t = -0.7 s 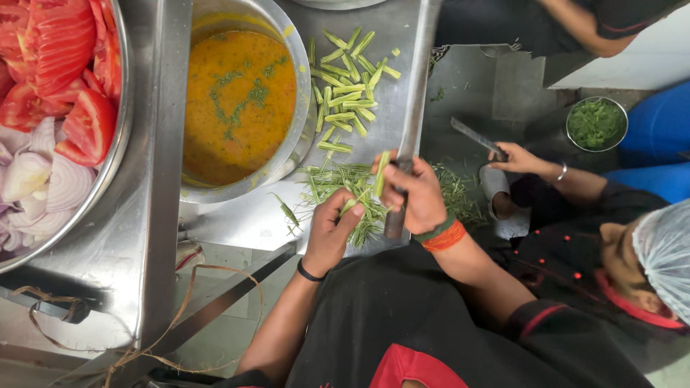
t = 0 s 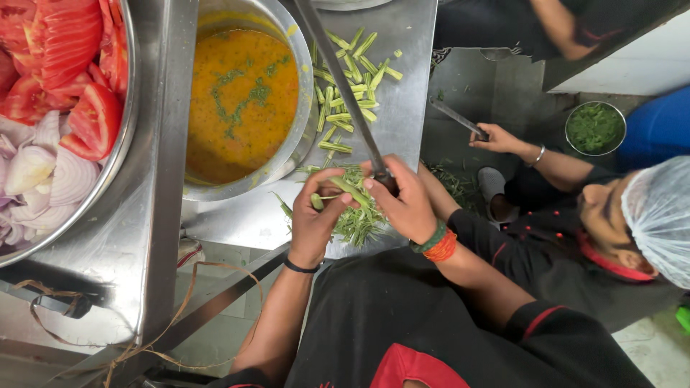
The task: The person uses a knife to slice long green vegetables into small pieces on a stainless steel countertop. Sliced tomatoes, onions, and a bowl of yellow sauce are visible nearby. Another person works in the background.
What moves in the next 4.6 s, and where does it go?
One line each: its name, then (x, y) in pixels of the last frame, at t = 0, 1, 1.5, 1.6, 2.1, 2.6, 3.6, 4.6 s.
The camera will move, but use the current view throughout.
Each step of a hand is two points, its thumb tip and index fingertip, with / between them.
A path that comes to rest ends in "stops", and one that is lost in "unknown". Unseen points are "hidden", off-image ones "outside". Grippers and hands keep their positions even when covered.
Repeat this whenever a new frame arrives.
long knife with dark handle: (347, 94) (288, 151) (289, 186) (293, 189) (292, 154) (287, 114) (282, 131) (289, 188)
short green drumstick piece: (350, 191) (363, 201) (361, 202) (361, 198) (341, 201) (357, 200) stops
short green drumstick piece: (317, 202) (326, 212) (330, 210) (329, 208) (311, 201) (323, 217) (325, 222) (322, 214)
left hand: (349, 196)/(342, 172) (357, 214)/(361, 194) (355, 207)/(363, 197) (356, 208)/(363, 195) (330, 192)/(342, 178) (352, 211)/(356, 182) (356, 217)/(359, 186) (357, 208)/(360, 186)
right hand: (367, 184)/(368, 172) (363, 205)/(382, 199) (360, 197)/(375, 199) (360, 200)/(379, 199) (354, 224)/(374, 210) (357, 200)/(365, 198) (356, 204)/(372, 198) (354, 196)/(373, 193)

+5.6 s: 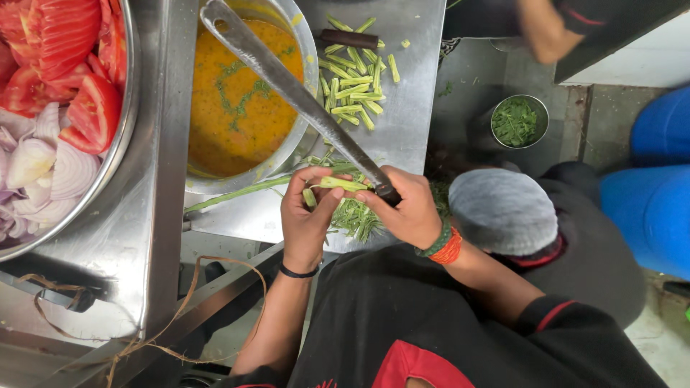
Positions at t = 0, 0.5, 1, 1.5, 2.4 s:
long knife with dark handle: (301, 101) (304, 105) (279, 145) (284, 135) (293, 117)
short green drumstick piece: (343, 184) (357, 189) (357, 200) (343, 173) (361, 200)
short green drumstick piece: (309, 197) (320, 204) (329, 214) (316, 195) (325, 214)
left hand: (339, 190)/(329, 172) (350, 205)/(350, 181) (358, 208)/(359, 190) (339, 188)/(336, 172) (354, 218)/(357, 191)
right hand: (359, 194)/(369, 181) (361, 199)/(372, 190) (364, 195)/(380, 193) (354, 214)/(376, 211) (359, 202)/(364, 193)

